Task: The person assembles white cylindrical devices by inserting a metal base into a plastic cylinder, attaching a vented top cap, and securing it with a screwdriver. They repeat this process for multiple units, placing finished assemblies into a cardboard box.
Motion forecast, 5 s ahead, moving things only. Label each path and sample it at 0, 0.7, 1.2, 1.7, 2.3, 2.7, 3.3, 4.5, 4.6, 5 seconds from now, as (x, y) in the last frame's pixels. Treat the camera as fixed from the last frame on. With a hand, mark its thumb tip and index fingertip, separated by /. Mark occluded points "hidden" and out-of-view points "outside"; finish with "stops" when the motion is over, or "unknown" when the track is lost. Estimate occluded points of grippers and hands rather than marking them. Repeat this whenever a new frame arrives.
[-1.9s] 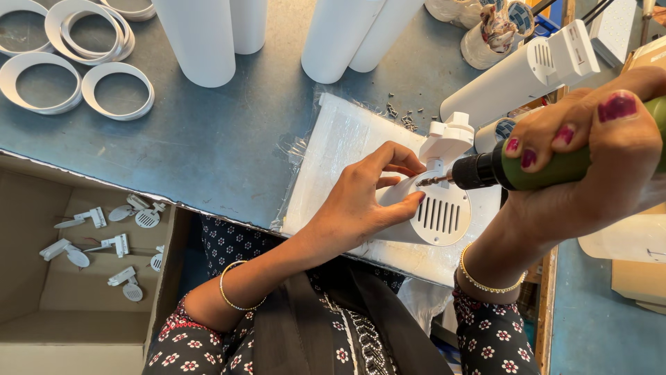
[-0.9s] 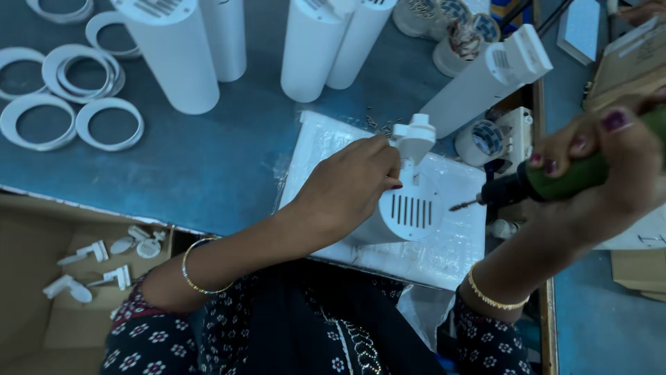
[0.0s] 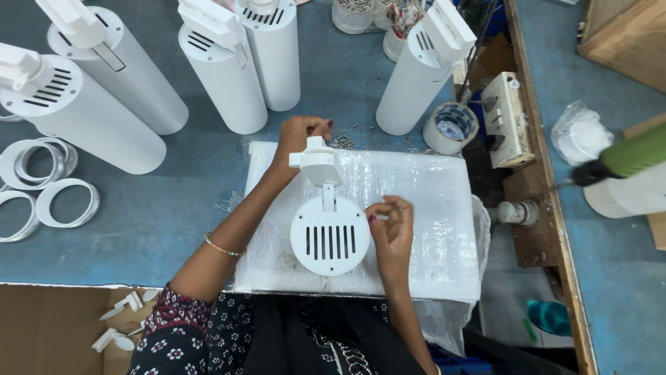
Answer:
white cylindrical housing: (330, 242) (337, 254) (343, 236) (354, 222) (388, 215) (376, 212) (370, 215) (285, 221) (286, 223) (297, 224)
white vented cap with mounting bracket: (328, 208) (317, 218) (247, 204) (56, 248) outside outside hidden hidden hidden hidden
left hand: (331, 123)/(332, 129) (284, 115)/(327, 186) (102, 111)/(234, 143) (9, 254)/(33, 242) outside outside unknown
right hand: (372, 216)/(385, 192) (318, 278)/(323, 239) (318, 276)/(326, 230) (331, 267)/(341, 252) (370, 246)/(384, 212) (371, 240)/(382, 209) (349, 246)/(363, 209) (333, 230)/(329, 222) (334, 230)/(329, 223) (354, 228)/(360, 231)

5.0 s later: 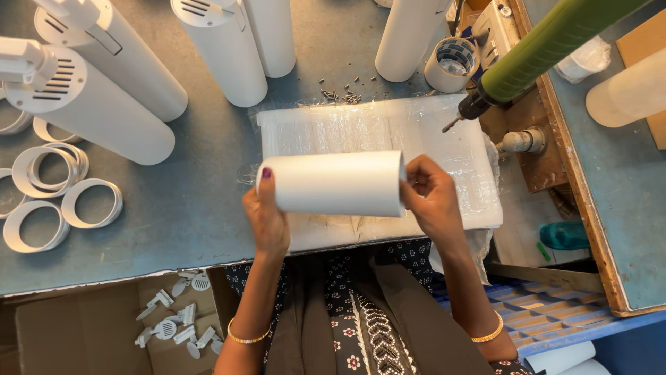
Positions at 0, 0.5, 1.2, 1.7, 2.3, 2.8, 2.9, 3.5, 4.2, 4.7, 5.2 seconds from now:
white cylindrical housing: (331, 184) (336, 164) (343, 169) (345, 171) (350, 171) (350, 174) (356, 172) (361, 187) (362, 186) (306, 161) (308, 164)
small whitish strip of tape: hidden hidden hidden hidden hidden hidden (408, 191) (508, 238) hidden hidden hidden
left hand: (272, 178)/(293, 186) (316, 168)/(299, 149) (324, 170)/(316, 135) (392, 169)/(394, 137) (414, 170)/(408, 141) (401, 174)/(400, 143) (387, 173)/(391, 143) (353, 175)/(362, 153) (362, 182)/(368, 157) (271, 142)/(276, 130) (282, 161)/(281, 133)
right hand: (391, 177)/(397, 180) (365, 151)/(364, 145) (358, 139)/(358, 137) (386, 179)/(390, 168) (399, 187)/(406, 186) (392, 204)/(407, 200) (431, 194)/(448, 194) (513, 231)/(512, 228) (494, 248)/(502, 255) (333, 162)/(330, 129) (329, 129)/(330, 128)

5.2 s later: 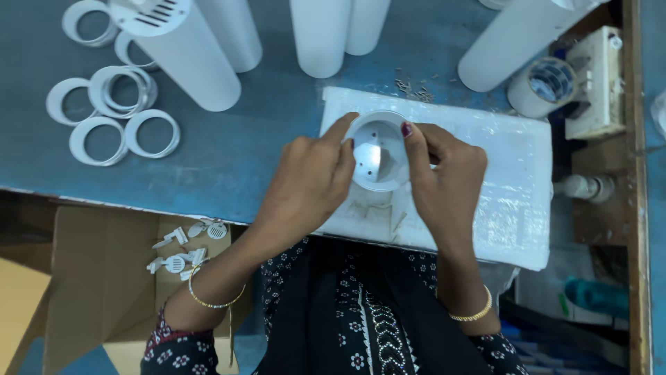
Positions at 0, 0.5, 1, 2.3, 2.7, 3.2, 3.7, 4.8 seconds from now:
white cylindrical housing: (377, 153) (459, 153) (442, 145) (438, 148) stops
left hand: (355, 144)/(360, 115) (458, 117)/(472, 108) (435, 114)/(413, 133) (423, 124)/(424, 130) (441, 105)/(446, 94) (420, 113)/(398, 140) (419, 117)/(400, 138) (415, 136)/(407, 135)
right hand: (410, 125)/(408, 123) (515, 135)/(511, 138) (493, 135)/(480, 144) (478, 122)/(481, 157) (480, 126)/(474, 113) (479, 130)/(465, 167) (476, 133)/(462, 156) (468, 120)/(473, 151)

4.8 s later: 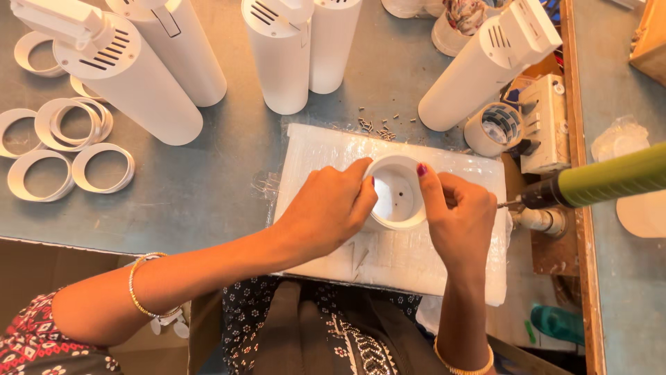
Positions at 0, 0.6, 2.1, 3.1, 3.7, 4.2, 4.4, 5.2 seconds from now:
white cylindrical housing: (393, 194) (392, 198) (336, 134) (337, 144) (329, 130) (332, 122) (334, 124) (310, 119)
left hand: (374, 183)/(368, 180) (380, 168)/(362, 187) (307, 126)/(308, 116) (313, 129)/(306, 135) (304, 127)/(305, 127) (315, 87)/(318, 91) (313, 107)/(324, 96) (293, 113)/(301, 98)
right hand: (425, 168)/(432, 196) (430, 188)/(426, 203) (368, 133)/(361, 138) unknown

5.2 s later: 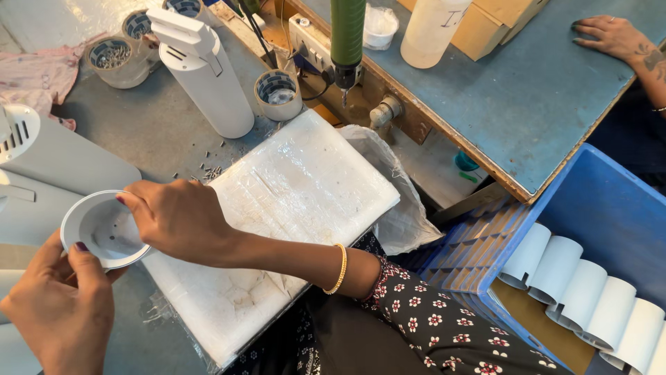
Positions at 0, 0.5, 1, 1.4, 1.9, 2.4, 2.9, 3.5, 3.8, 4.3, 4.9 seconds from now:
white cylindrical housing: (107, 231) (108, 230) (110, 230) (147, 199) (139, 197) (141, 199) (167, 187) (222, 227) (206, 215) (153, 205) (182, 235)
left hand: (81, 244)/(81, 225) (73, 217)/(84, 225) (80, 248)/(79, 231) (107, 183)/(111, 175) (87, 191)/(109, 199) (106, 208)/(114, 200) (221, 208)/(114, 165) (250, 243)/(191, 187) (225, 239)/(185, 166) (139, 223)/(122, 207) (182, 253)/(155, 238)
right hand: (120, 198)/(131, 205) (136, 211)/(135, 191) (106, 195)/(133, 203) (146, 169)/(148, 164) (146, 161)/(176, 180) (114, 154)/(172, 163) (178, 144)/(184, 145) (235, 178)/(241, 165) (212, 171)/(208, 157) (176, 198)/(164, 176) (223, 227)/(206, 199)

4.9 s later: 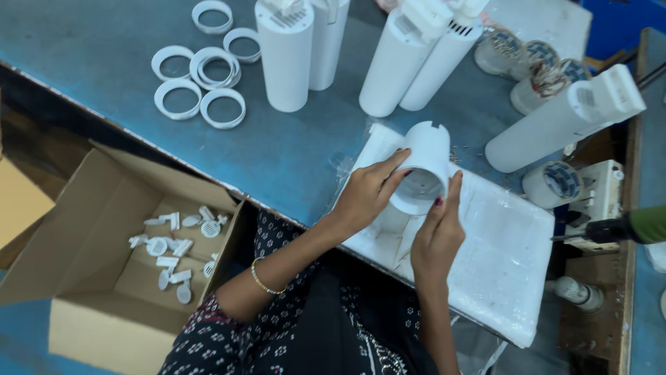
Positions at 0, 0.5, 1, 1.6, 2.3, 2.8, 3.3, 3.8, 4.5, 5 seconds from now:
white cylindrical housing: (421, 169) (420, 161) (422, 155) (425, 154) (433, 159) (441, 166) (424, 226) (424, 210) (402, 158) (514, 80)
left hand: (407, 174)/(409, 149) (401, 161)/(404, 139) (401, 170)/(403, 136) (411, 150)/(410, 134) (420, 169)/(421, 145) (437, 220)/(446, 180) (422, 259)/(455, 192) (420, 247)/(454, 180) (424, 184)/(417, 117) (537, 99)/(521, 35)
right hand: (444, 198)/(459, 174) (441, 185)/(451, 163) (448, 157)/(451, 149) (456, 166)/(456, 151) (455, 169)/(463, 151) (471, 196)/(477, 175) (453, 214)/(471, 203) (454, 205)/(471, 203) (479, 198)/(468, 200) (486, 211)/(468, 217)

